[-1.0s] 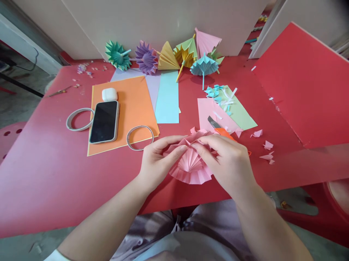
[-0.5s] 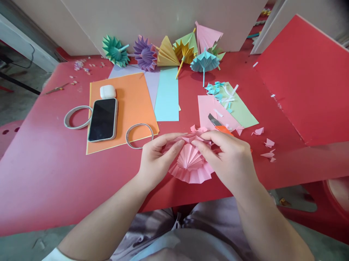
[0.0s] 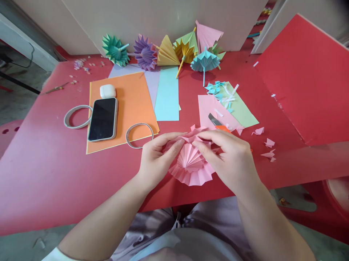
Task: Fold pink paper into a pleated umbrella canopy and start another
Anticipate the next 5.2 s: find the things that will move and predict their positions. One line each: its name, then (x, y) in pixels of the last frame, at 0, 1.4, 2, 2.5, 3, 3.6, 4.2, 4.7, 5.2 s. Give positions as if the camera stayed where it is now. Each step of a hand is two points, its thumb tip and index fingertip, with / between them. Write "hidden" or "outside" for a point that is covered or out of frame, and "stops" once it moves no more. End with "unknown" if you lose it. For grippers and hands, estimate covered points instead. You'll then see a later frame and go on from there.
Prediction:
pink pleated paper canopy: (192, 161) (192, 156) (193, 154) (195, 152) (195, 148) (193, 153) (194, 155) (194, 153) (196, 155)
left hand: (182, 142)/(186, 135) (180, 136)/(183, 128) (182, 143)/(186, 130) (183, 144)/(186, 127) (182, 147)/(190, 127) (181, 147)/(187, 133) (184, 145)/(190, 144) (187, 149)/(192, 145) (190, 150)/(196, 143)
right hand: (198, 142)/(196, 139) (195, 150)/(194, 156) (196, 148)/(196, 153) (196, 146)/(195, 151) (197, 146)/(195, 150) (195, 146)/(195, 149) (196, 146)/(196, 150) (196, 145)/(196, 150) (196, 143)/(199, 147)

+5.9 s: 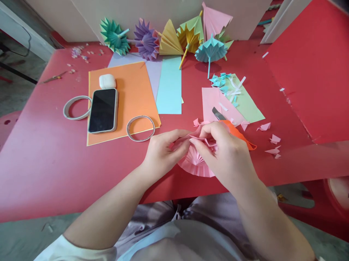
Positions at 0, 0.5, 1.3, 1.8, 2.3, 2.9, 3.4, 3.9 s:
left hand: (187, 141)/(194, 137) (190, 142)/(192, 121) (193, 146)/(199, 132) (193, 145)/(200, 131) (194, 145)/(201, 132) (195, 146)/(201, 132) (195, 146)/(202, 130) (194, 146)/(200, 128)
right hand: (198, 139)/(202, 142) (203, 137)/(198, 138) (200, 139)/(198, 141) (200, 138)/(200, 141) (202, 137)/(201, 143) stops

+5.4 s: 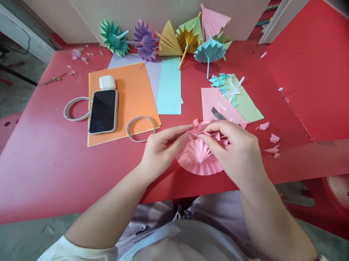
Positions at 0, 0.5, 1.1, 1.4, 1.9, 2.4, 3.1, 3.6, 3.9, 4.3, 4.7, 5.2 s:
pink pleated paper canopy: (200, 152) (199, 153) (199, 155) (199, 155) (199, 155) (201, 152) (198, 159) stops
left hand: (189, 137)/(194, 126) (191, 139)/(194, 130) (193, 141)/(196, 135) (194, 141)/(195, 134) (187, 138)/(192, 121) (191, 141)/(194, 121) (185, 146)/(196, 125) (181, 146)/(195, 130) (185, 144)/(195, 131) (186, 137)/(190, 139) (183, 138)/(188, 141) (183, 137)/(188, 138)
right hand: (204, 135)/(204, 135) (203, 135)/(204, 135) (205, 134)/(203, 134) (205, 134)/(202, 136) (207, 130)/(201, 131) (211, 132)/(207, 134) (198, 141)/(199, 147) (199, 139)/(199, 143) (201, 138)/(199, 141) stops

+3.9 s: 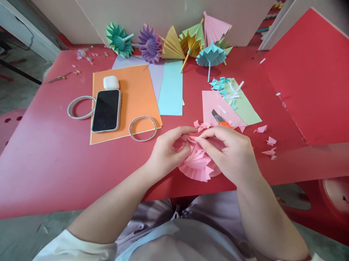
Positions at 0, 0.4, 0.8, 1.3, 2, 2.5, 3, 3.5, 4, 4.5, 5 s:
pink pleated paper canopy: (198, 157) (198, 157) (197, 157) (198, 159) (200, 157) (205, 159) (209, 151) stops
left hand: (185, 144)/(195, 132) (187, 138)/(190, 139) (184, 138)/(188, 141) (184, 137)/(189, 139) (189, 138)/(192, 134) (196, 146)/(197, 143) (190, 149)/(198, 147) (190, 149)/(200, 147) (190, 148)/(196, 149) (191, 148)/(197, 149) (191, 148)/(199, 147)
right hand: (201, 138)/(199, 141) (203, 136)/(202, 139) (201, 137)/(201, 141) (203, 136)/(201, 140) (204, 136)/(202, 138) (207, 133)/(203, 135) (213, 144)/(204, 150) (212, 144)/(206, 153) (213, 143)/(204, 147) stops

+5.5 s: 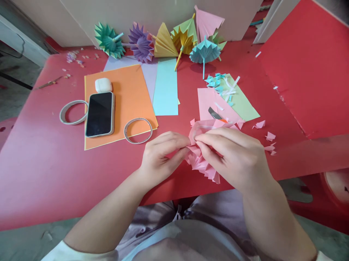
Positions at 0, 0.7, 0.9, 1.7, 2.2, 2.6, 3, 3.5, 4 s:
pink pleated paper canopy: (205, 151) (205, 152) (205, 152) (205, 144) (199, 142) (196, 144) (191, 149) (191, 147) (190, 154)
left hand: (188, 148)/(195, 148) (188, 148)/(196, 148) (186, 147)/(195, 145) (183, 140)/(187, 139) (180, 136)/(183, 136) (180, 135)/(182, 136) (182, 137)/(186, 135) (182, 136)/(189, 131) (187, 139)/(188, 123)
right hand: (207, 142)/(202, 149) (209, 140)/(204, 148) (212, 137)/(207, 147) (242, 111)/(237, 106) (238, 120)/(223, 120) (213, 128)/(214, 119) (197, 135)/(192, 134) (199, 132)/(193, 133) (194, 134)/(191, 137)

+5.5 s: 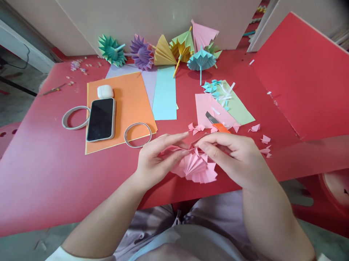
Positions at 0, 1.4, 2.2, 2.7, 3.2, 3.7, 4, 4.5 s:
left hand: (184, 153)/(188, 133) (180, 156)/(181, 135) (179, 157)/(180, 136) (178, 156)/(180, 136) (181, 154)/(182, 135) (183, 154)/(183, 135) (181, 153)/(182, 134) (179, 148)/(175, 130)
right hand: (203, 145)/(196, 153) (200, 151)/(198, 155) (202, 149)/(196, 154) (202, 149)/(198, 156) (204, 145)/(199, 152) (201, 147)/(197, 151) (207, 145)/(203, 153) (224, 138)/(221, 142)

